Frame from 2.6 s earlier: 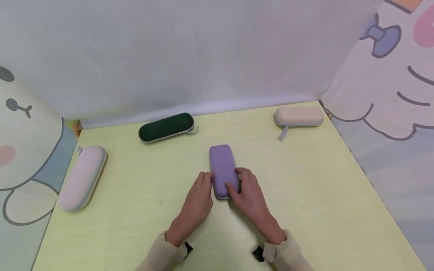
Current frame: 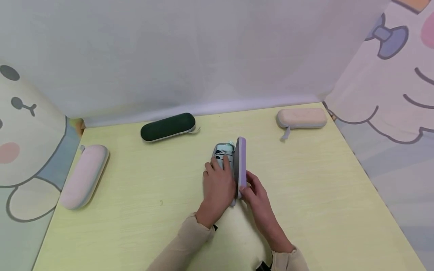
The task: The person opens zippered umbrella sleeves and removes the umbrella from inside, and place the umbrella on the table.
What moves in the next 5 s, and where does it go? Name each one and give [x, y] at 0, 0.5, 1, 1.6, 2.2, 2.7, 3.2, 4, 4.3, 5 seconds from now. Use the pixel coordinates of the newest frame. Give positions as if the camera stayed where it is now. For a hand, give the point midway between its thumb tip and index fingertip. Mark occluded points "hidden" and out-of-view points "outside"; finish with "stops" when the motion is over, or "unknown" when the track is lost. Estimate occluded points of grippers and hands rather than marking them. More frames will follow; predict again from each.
purple zippered umbrella case: [235, 169] [234, 169] [235, 168] [232, 167] [232, 167] [232, 167] [233, 164] [240, 146] [244, 134] [245, 129]
light blue folded umbrella: [224, 165] [223, 160] [222, 149] [215, 131] [215, 129] [212, 132] stops
dark green zippered umbrella case: [168, 127] [168, 127] [168, 127] [168, 127] [168, 127] [168, 127] [167, 126] [166, 129] [165, 141] [172, 173]
left hand: [228, 168] [227, 163] [222, 152] [214, 130] [216, 130] [207, 121] [184, 120] [180, 125] [179, 136] [190, 174]
right hand: [243, 179] [241, 180] [242, 180] [243, 180] [244, 180] [244, 179] [245, 176] [254, 155] [260, 140] [264, 132]

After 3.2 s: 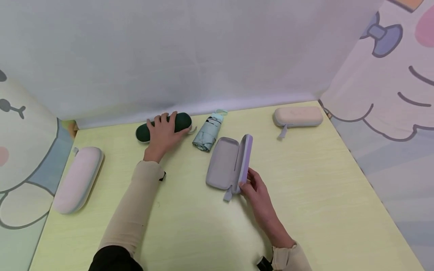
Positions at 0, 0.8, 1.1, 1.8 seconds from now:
purple zippered umbrella case: [231, 164] [238, 145] [241, 133] [242, 129]
dark green zippered umbrella case: [163, 127] [162, 130] [161, 142] [169, 175]
left hand: [180, 120] [176, 125] [175, 137] [187, 175]
right hand: [243, 176] [252, 155] [258, 140] [261, 131]

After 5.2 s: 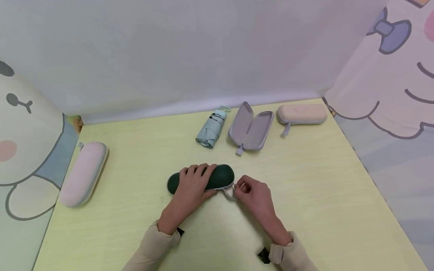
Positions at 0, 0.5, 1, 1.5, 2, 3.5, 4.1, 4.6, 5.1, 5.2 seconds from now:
left hand: [216, 181] [216, 181] [216, 181] [217, 182] [217, 182] [198, 177] [198, 160] [199, 161] [202, 164] [203, 164]
right hand: [238, 192] [240, 184] [239, 179] [237, 174] [233, 172] [221, 211] [215, 214] [217, 209] [218, 202] [218, 200]

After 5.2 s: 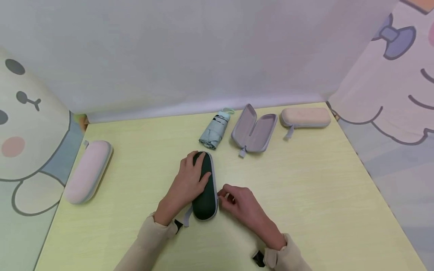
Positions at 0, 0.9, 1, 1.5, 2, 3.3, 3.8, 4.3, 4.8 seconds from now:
left hand: [206, 165] [208, 166] [207, 168] [211, 186] [213, 186] stops
right hand: [220, 201] [220, 192] [220, 191] [220, 189] [221, 183] [221, 172] [221, 164] [219, 159] [220, 158]

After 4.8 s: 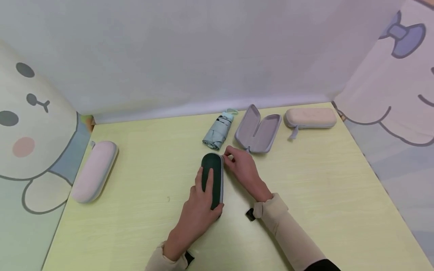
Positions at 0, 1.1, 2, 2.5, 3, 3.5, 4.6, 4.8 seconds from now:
dark green zippered umbrella case: [212, 187] [211, 178] [209, 173] [208, 174] stops
left hand: [218, 188] [210, 181] [216, 178] [218, 178] [218, 178] [219, 178] stops
right hand: [224, 159] [242, 175] [238, 194] [239, 196] [241, 195] [243, 189] [244, 180] [244, 178]

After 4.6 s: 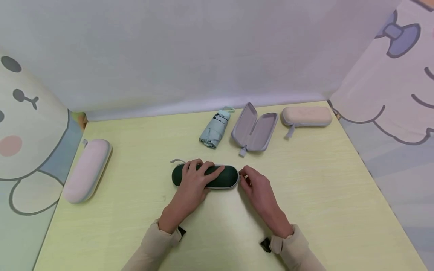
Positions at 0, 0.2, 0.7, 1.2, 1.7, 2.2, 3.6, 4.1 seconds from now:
left hand: [217, 179] [217, 180] [215, 182] [210, 179] [208, 180] [209, 179] [225, 181] [225, 181]
right hand: [241, 178] [241, 177] [243, 185] [242, 200] [241, 202] [241, 195] stops

